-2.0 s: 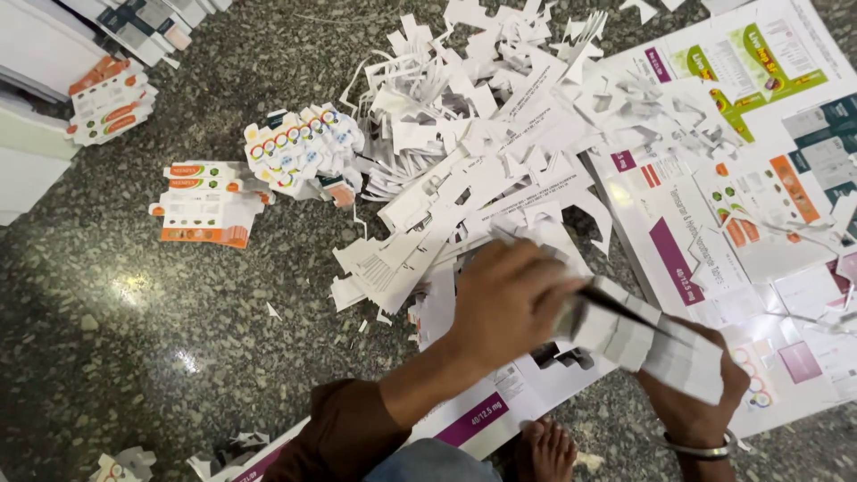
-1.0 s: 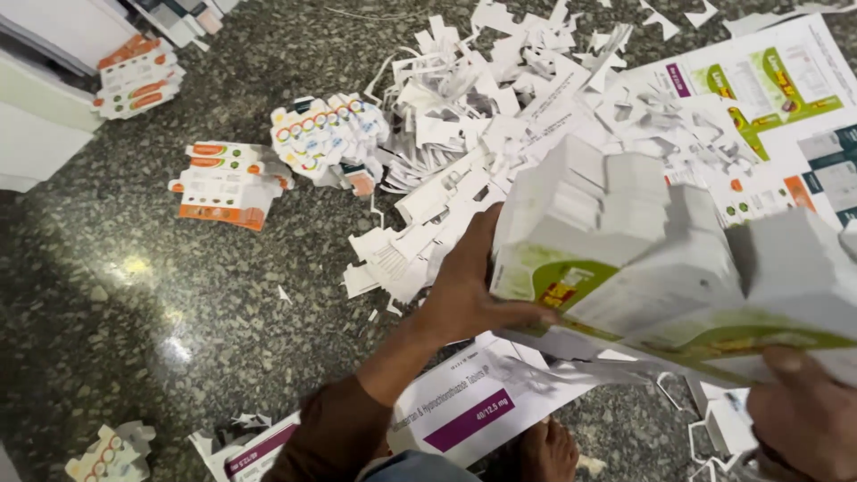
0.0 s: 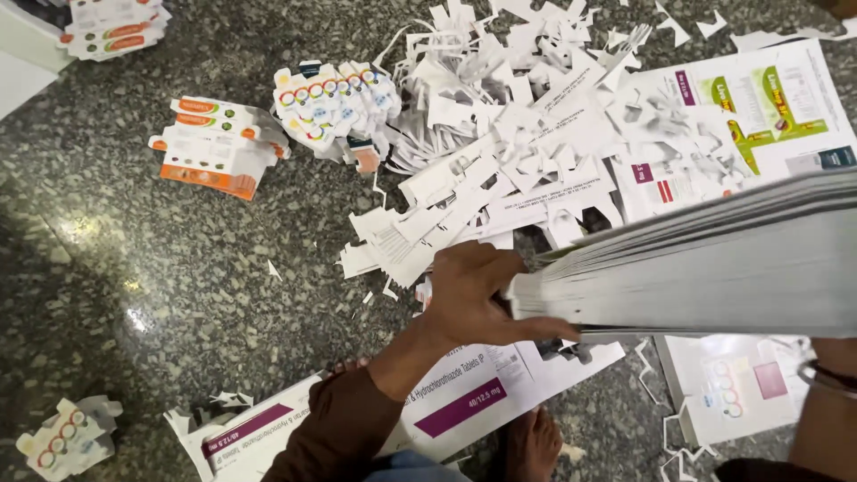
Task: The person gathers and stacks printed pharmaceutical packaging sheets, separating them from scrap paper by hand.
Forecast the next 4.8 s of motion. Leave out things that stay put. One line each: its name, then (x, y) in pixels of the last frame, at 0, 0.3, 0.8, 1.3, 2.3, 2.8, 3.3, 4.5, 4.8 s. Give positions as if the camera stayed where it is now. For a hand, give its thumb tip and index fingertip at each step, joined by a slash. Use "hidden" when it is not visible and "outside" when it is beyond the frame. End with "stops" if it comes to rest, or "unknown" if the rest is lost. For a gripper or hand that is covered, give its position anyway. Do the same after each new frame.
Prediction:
stack of green and white carton blanks: (696, 268) (693, 266) (712, 253) (689, 337) (634, 371) (639, 404) (725, 397) (655, 340) (609, 313)
left hand: (568, 338)/(508, 291) (542, 357)/(540, 227) (614, 292)/(582, 222) (601, 335)/(599, 276) (602, 330)/(575, 311) (467, 220)/(444, 229) (506, 149)/(468, 120) (578, 334)/(571, 310) (532, 334)/(525, 288)
right hand: outside/(840, 259) outside/(816, 230) outside/(802, 257) (734, 388)/(772, 386) (631, 393)/(669, 369) (691, 474)/(709, 427) (497, 460)/(522, 442) unknown

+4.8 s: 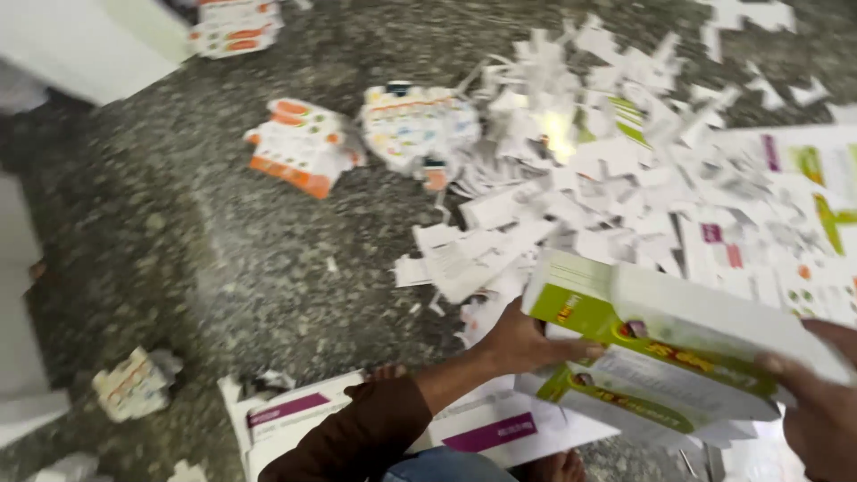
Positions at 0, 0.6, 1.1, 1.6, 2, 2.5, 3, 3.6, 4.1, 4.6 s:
stack of green and white carton blanks: (669, 351) (251, 239) (150, 175) (150, 175) (150, 175) (150, 175) (150, 175) hidden hidden hidden
left hand: (589, 355)/(586, 307) (198, 286)/(209, 276) (234, 260)/(248, 262) (320, 319)/(320, 314) (453, 393)/(451, 369) outside outside/(451, 455) (450, 412)/(459, 381) outside outside
right hand: (783, 365)/(751, 339) (434, 221)/(440, 185) (487, 265)/(494, 232) (540, 377)/(529, 338) (514, 394)/(489, 349) (517, 393)/(503, 355) outside/(503, 452) outside outside outside

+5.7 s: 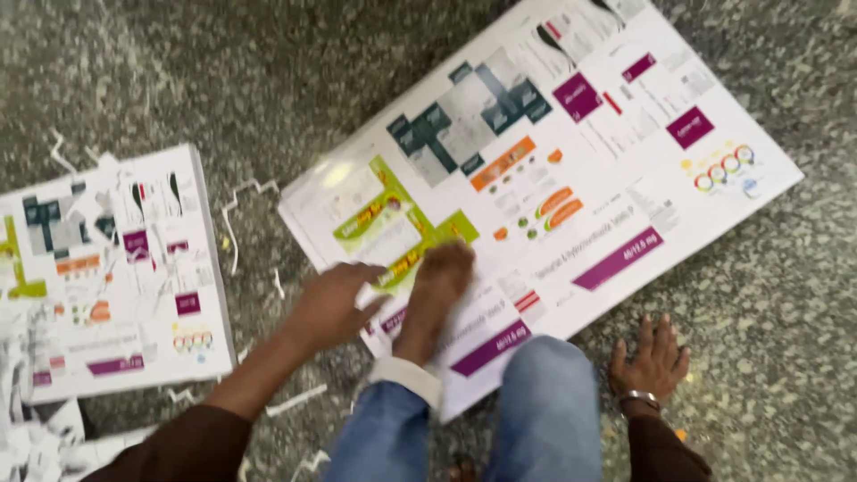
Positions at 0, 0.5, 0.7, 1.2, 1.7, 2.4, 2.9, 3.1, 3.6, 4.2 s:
stack of large printed packaging sheets: (536, 201) (536, 201) (536, 201) (443, 371) (382, 427) (308, 398) (288, 369) (293, 368) (272, 368) (285, 377)
left hand: (383, 301)/(381, 271) (450, 147)/(424, 108) (461, 189)/(439, 170) (447, 280)/(424, 263) (445, 322)/(423, 291) (424, 290)/(401, 272) (391, 277)/(392, 273) (392, 285)/(391, 281) (384, 279)/(388, 276) (394, 287)/(394, 272)

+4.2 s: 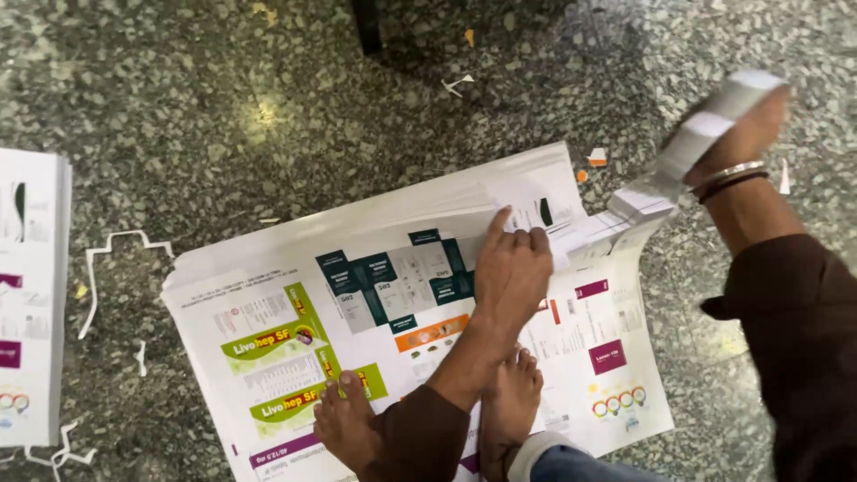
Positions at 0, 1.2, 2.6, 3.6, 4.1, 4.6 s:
stack of large printed packaging sheets: (422, 328) (405, 339) stops
stack of white carton blanks with dark green curves: hidden (607, 233) (559, 247) (651, 202) (657, 174) (702, 258)
left hand: (530, 252)/(532, 235) (555, 280)/(523, 227) (483, 248)/(480, 233) (677, 227)/(645, 167) (668, 223)/(615, 165) (702, 266)/(679, 251)
right hand: (782, 85)/(739, 88) (560, 274)/(568, 248) (587, 262)/(607, 243) (565, 283)/(585, 262) (615, 288)/(762, 257) (682, 254)/(746, 179)

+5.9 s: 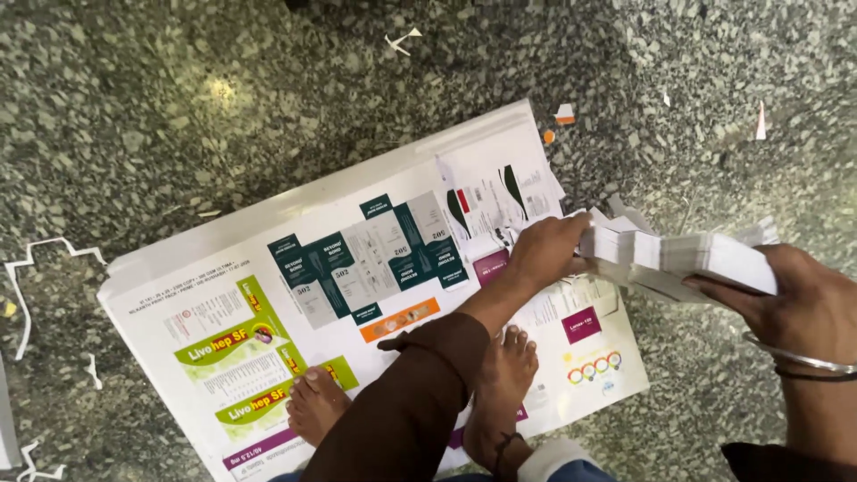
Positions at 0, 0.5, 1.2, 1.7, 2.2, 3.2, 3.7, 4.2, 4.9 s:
stack of white carton blanks with dark green curves: (676, 261) (696, 260) (691, 291) (714, 189) (645, 206) (527, 235) (522, 266) (542, 295) (590, 298)
left hand: (596, 266)/(595, 219) (592, 272)/(569, 244) (551, 243)/(532, 222) (682, 247)/(707, 165) outside/(532, 431) (458, 290)/(438, 246) (462, 305)/(440, 246) (460, 241)/(449, 198) (526, 323)/(490, 282)
right hand: (693, 284)/(729, 272) (747, 244)/(773, 255) (466, 370)/(472, 352) (470, 361)/(471, 344) (467, 397)/(471, 375) (603, 265)/(594, 230) (532, 303)/(542, 282) (608, 262)/(595, 254) (655, 293)/(631, 266)

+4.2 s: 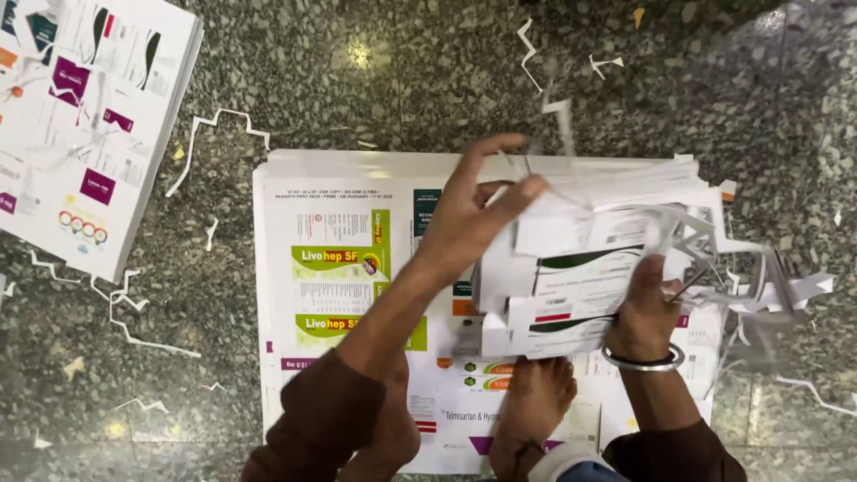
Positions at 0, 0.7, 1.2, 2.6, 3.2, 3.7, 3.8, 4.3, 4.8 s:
stack of white carton blanks with dark green curves: (583, 274) (629, 291) (569, 318) (604, 331) (580, 342) (568, 322) (562, 326) (572, 325) (587, 337)
left hand: (535, 187)/(522, 143) (566, 297)/(534, 247) (520, 221)/(509, 146) (574, 343)/(568, 303) (555, 301)/(556, 290) (543, 346)/(553, 326) (551, 356)/(544, 336) (557, 341)/(548, 314) (549, 288)/(565, 303)
right hand: (656, 260)/(640, 250) (694, 305)/(673, 272) (636, 324)/(637, 299) (567, 377)/(594, 318) (579, 376)/(607, 327) (592, 364)/(620, 322) (589, 369)/(624, 319) (581, 370)/(616, 324) (625, 360)/(630, 317)

